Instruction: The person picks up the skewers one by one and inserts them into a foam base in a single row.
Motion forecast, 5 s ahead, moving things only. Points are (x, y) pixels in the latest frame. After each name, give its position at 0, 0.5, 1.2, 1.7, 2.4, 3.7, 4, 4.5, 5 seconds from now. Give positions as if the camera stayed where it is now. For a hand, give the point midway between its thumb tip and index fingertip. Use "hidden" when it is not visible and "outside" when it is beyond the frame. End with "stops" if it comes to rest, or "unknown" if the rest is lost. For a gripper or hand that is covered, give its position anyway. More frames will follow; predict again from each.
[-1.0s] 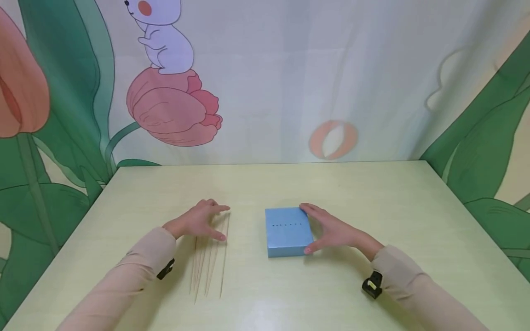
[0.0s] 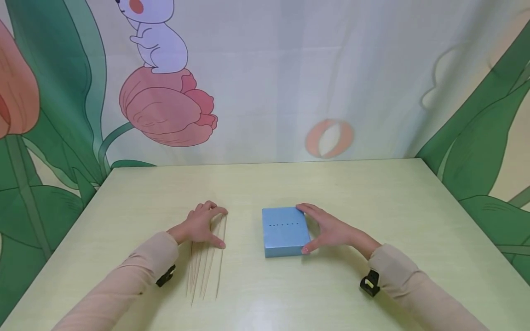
thin wooden skewer: (221, 256) (221, 257) (223, 239) (231, 224) (258, 199) (299, 192) (300, 192) (300, 200) (299, 200)
left hand: (231, 223) (231, 223) (229, 206) (235, 197) (259, 185) (299, 182) (301, 182) (300, 192) (289, 189)

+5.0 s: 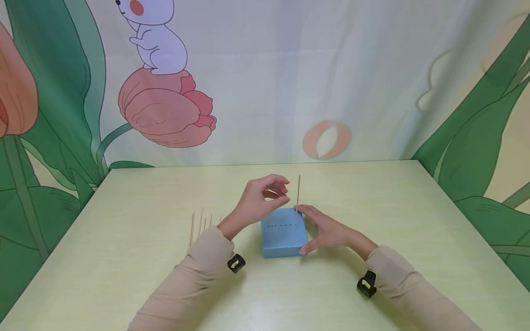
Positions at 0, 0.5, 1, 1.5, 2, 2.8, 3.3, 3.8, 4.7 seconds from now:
left hand: (287, 190) (247, 200) (216, 208) (220, 222) stops

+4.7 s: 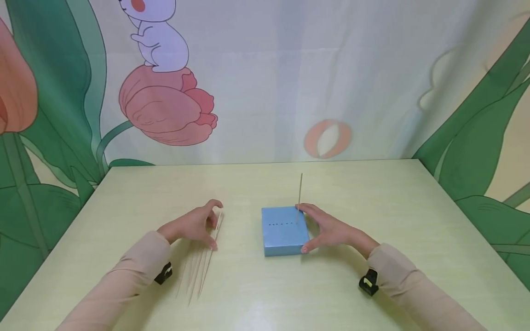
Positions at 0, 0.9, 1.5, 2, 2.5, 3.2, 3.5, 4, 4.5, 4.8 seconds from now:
thin wooden skewer: (210, 255) (237, 210) (262, 194) (279, 184) (289, 186) (293, 190) (294, 194) stops
left hand: (225, 221) (244, 203) (266, 190) (282, 183) (291, 182) (295, 186) (295, 191) (296, 194) stops

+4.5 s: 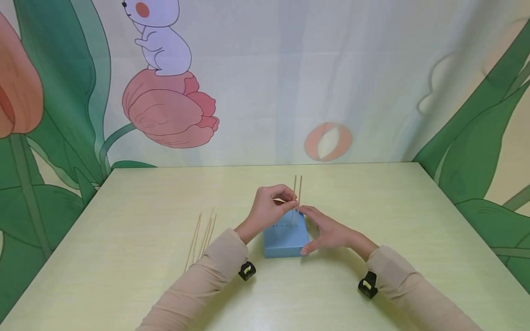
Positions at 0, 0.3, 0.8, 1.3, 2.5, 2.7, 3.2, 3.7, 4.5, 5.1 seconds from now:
thin wooden skewer: (190, 254) (190, 254) (190, 254) (190, 254) (188, 254) (187, 254) (187, 256) (190, 226) (235, 195) (270, 193)
left hand: (294, 199) (294, 199) (271, 195) (232, 208) (205, 224) (204, 224) (199, 220) (203, 202) (241, 181) (274, 188)

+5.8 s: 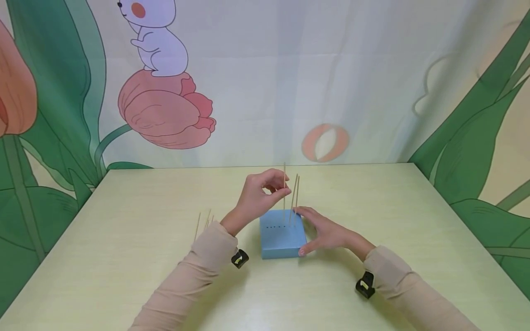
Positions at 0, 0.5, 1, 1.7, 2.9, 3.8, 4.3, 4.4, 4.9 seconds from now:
thin wooden skewer: (191, 254) (191, 254) (191, 254) (191, 254) (191, 254) (191, 254) (191, 254) (191, 254) (179, 250)
left hand: (287, 185) (289, 186) (290, 194) (283, 192) (205, 213) (205, 224) (206, 224) (205, 223) (194, 213)

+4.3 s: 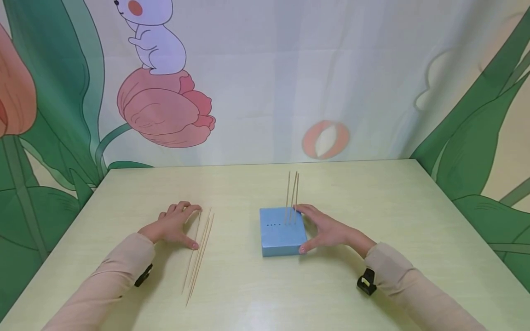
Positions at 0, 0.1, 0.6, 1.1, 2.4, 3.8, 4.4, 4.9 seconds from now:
thin wooden skewer: (191, 252) (191, 253) (180, 249) (195, 211) (260, 187) (281, 198) stops
left hand: (207, 222) (206, 222) (195, 212) (204, 188) (264, 178) (284, 188) (278, 190) (243, 198)

